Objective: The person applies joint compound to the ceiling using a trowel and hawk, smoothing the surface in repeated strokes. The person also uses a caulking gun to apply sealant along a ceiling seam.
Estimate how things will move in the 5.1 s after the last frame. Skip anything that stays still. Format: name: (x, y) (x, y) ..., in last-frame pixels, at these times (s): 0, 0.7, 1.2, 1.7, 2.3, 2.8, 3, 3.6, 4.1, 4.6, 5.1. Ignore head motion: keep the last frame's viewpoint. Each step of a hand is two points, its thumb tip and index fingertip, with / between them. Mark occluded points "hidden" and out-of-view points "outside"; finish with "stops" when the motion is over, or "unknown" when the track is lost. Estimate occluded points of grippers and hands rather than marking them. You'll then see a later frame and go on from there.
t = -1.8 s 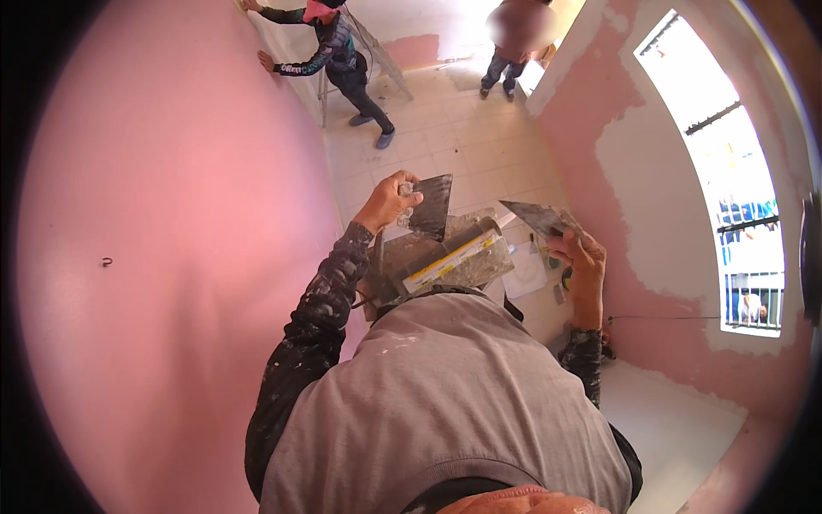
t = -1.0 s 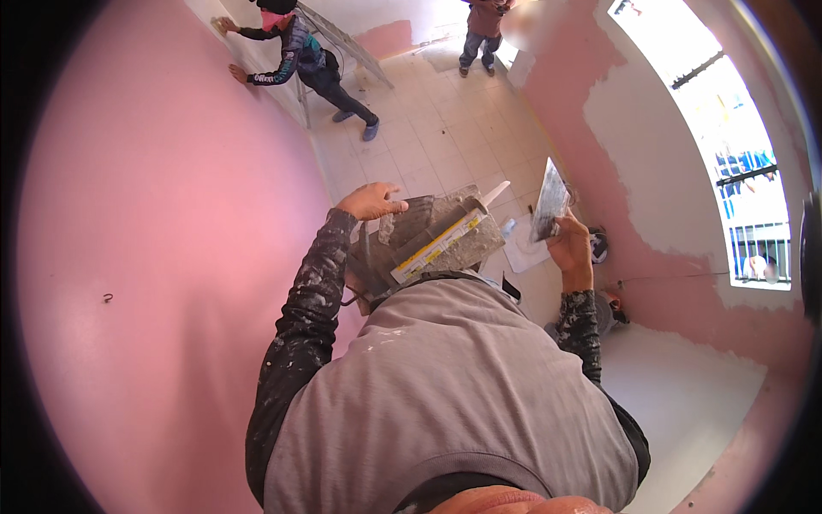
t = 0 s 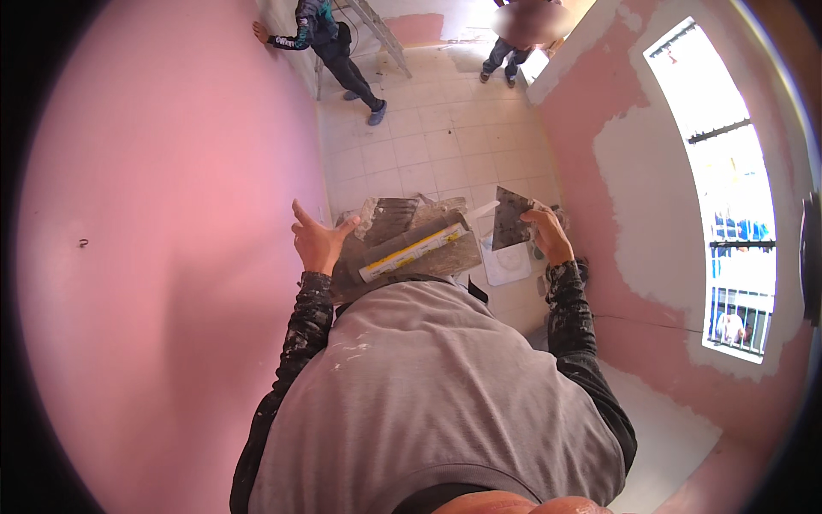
wide metal putty scraper: (514, 218) (510, 185) (504, 207) (505, 215) (505, 212) (504, 210) (505, 208) (547, 219) (807, 251) hidden hidden
left hand: (357, 220)/(293, 204) (347, 224)/(292, 214) (340, 224)/(291, 217) (334, 223)/(287, 220) (332, 225)/(286, 222) (331, 227)/(286, 223) (333, 226)/(287, 222) (378, 228)/(351, 209) (386, 229)/(367, 219) (390, 222)/(381, 205) (375, 205)/(391, 206)
right hand: (526, 217)/(524, 212) (515, 192)/(499, 188) (517, 203)/(512, 199) (520, 215)/(517, 212) (519, 208)/(514, 201) (518, 206)/(512, 200) (524, 205)/(516, 201) (563, 223)/(557, 200) (763, 302)/(790, 266) unknown

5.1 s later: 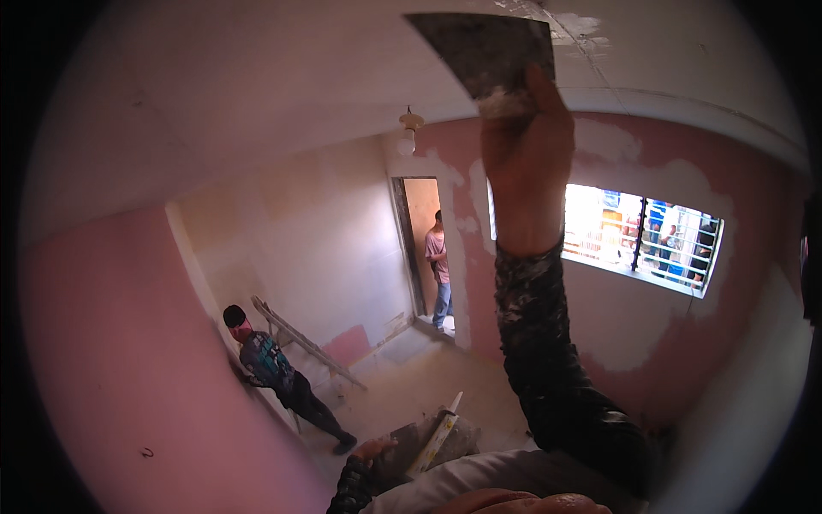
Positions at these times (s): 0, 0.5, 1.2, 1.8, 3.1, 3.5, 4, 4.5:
dark metal putty scraper: (403, 439) (403, 439) (403, 439) (403, 439) (403, 439) (405, 441) (367, 409) (344, 378)
wide metal putty scraper: (492, 54) (538, 48) outside (579, 7) (597, 56) (554, 74) (416, 370) (412, 370)
left hand: (384, 446)/(398, 442) (394, 441)/(398, 443) (394, 441)/(398, 442) (395, 437)/(399, 440) (398, 437)/(398, 440) (394, 443)/(393, 449) (363, 415)/(362, 408) (330, 380)/(333, 368)
right hand: (537, 73)/(524, 47) (580, 70)/(562, 53) (568, 5)/outside (598, 31)/(577, 19) (616, 89)/(593, 71) (577, 119)/(560, 104) (429, 373)/(423, 363) (439, 377)/(410, 375)

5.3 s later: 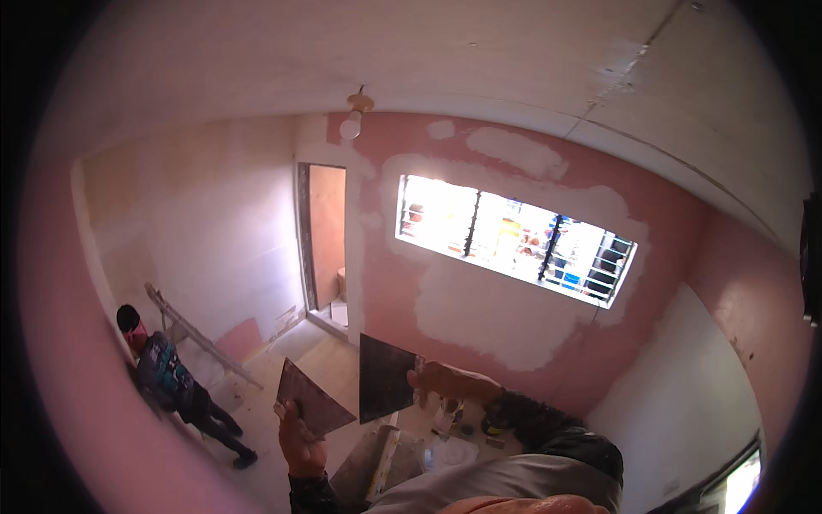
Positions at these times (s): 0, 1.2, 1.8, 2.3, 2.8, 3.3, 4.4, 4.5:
dark metal putty scraper: (310, 405) (326, 371) (339, 393) (339, 427) (356, 458) (370, 482) stops
wide metal putty scraper: (387, 378) (393, 358) (680, 84) (539, 284) (436, 425) (440, 423) (377, 464) (377, 464)
caulking gun with sealant tube: (383, 465) (383, 465) (383, 465) (383, 465) (383, 465) (382, 459) (202, 471) (185, 491)
left hand: (286, 406)/(292, 389) (322, 375)/(316, 357) (326, 393)/(321, 385) (334, 420)/(325, 411) (353, 464)/(333, 447) (393, 469)/(364, 462) (179, 478)/(172, 432) (166, 498)/(151, 438)
right hand: (409, 374)/(418, 394) (414, 361)/(411, 353) (687, 112)/(698, 114) (538, 294)/(547, 302) (443, 414)/(440, 415) (447, 416)/(444, 417) (340, 454)/(310, 421) (303, 465)/(263, 437)

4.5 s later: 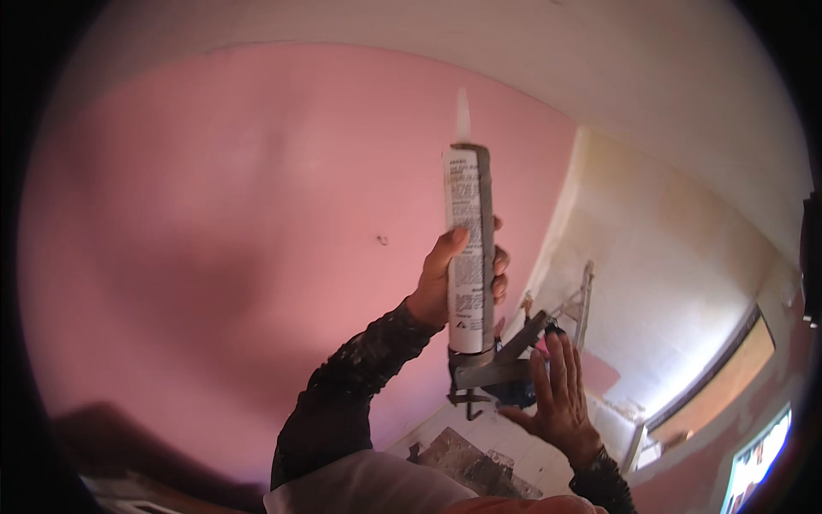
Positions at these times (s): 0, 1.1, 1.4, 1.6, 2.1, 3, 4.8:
caulking gun with sealant tube: (469, 252) (453, 255) (446, 253) (441, 252) (435, 249) (438, 247) (463, 269)
left hand: (456, 234)/(498, 233) (407, 197)/(440, 184) (398, 198)/(430, 184) (391, 198)/(423, 184) (385, 196)/(417, 181) (391, 195)/(422, 184) (412, 214)/(446, 200)
right hand: (507, 408)/(534, 355) (543, 285)/(538, 276) (541, 281)/(534, 273) (536, 279)/(530, 271) (533, 276)/(521, 272) (534, 277)/(523, 272) (560, 290)/(557, 291)

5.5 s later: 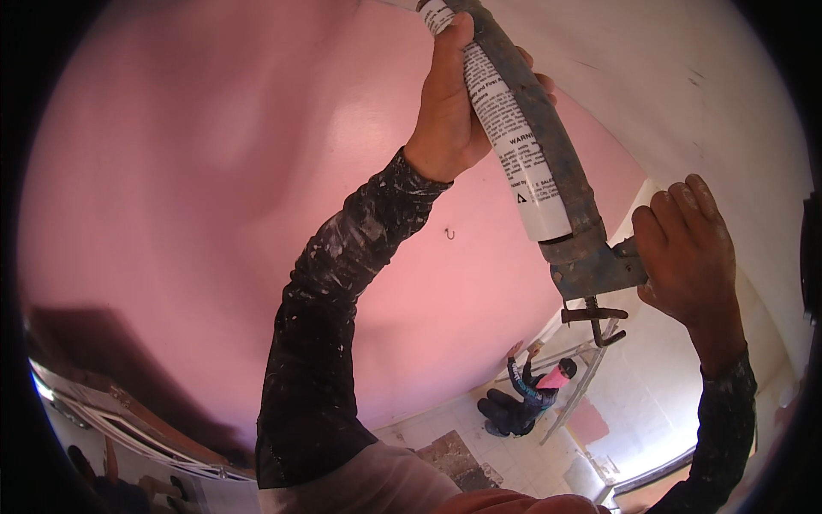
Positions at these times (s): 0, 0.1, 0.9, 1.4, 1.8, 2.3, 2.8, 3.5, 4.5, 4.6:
caulking gun with sealant tube: (525, 132) (532, 133) (590, 147) (652, 164) (665, 175) (718, 184) (660, 190) (633, 188) (656, 185) (655, 189)
left hand: (449, 17)/(512, 50) (453, 14)/(518, 50) outside/(573, 31) outside/(653, 26) outside/(678, 44) unknown
right hand: (653, 244)/(653, 229) (659, 250)/(659, 232) (708, 285)/(723, 263) (741, 316)/(759, 295) (756, 303)/(760, 302) (784, 331)/(783, 327) (749, 328)/(749, 323) (713, 317)/(726, 315) (707, 296)/(708, 306) (695, 296)/(702, 302)

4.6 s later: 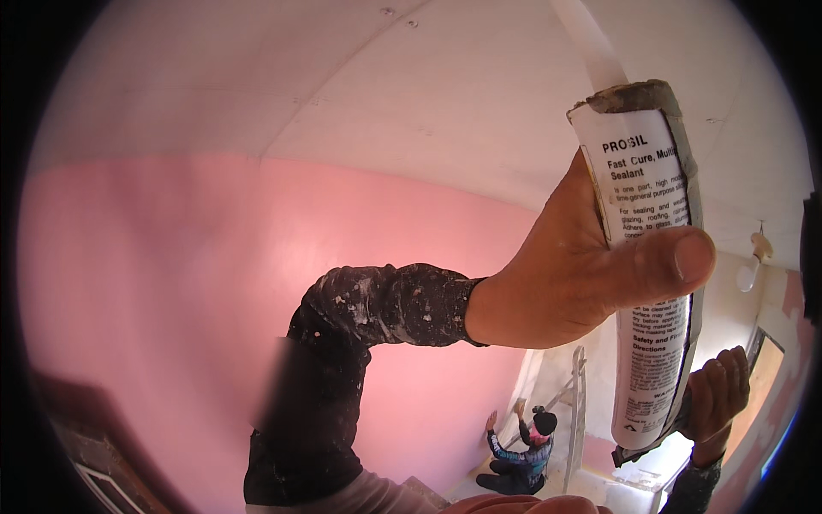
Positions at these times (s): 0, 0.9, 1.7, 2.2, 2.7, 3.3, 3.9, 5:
wide metal putty scraper: hidden (454, 493) (454, 493) (454, 493) outside (486, 418) (408, 155) outside
caulking gun with sealant tube: (659, 296) (471, 260) (432, 440) (437, 455) (421, 457) (442, 424) (460, 392) (460, 392)
left hand: (706, 264)/(678, 170) (478, 222)/(500, 233) (406, 453)/(427, 440) (431, 476)/(454, 452) (420, 478)/(439, 457) (453, 407)/(450, 401) (441, 388)/(440, 395) (196, 134)/(190, 141)
right hand: (697, 376)/(703, 379) (502, 405)/(521, 351) (417, 513)/outside outside outside (496, 447)/(497, 442) (414, 188)/(407, 177) outside

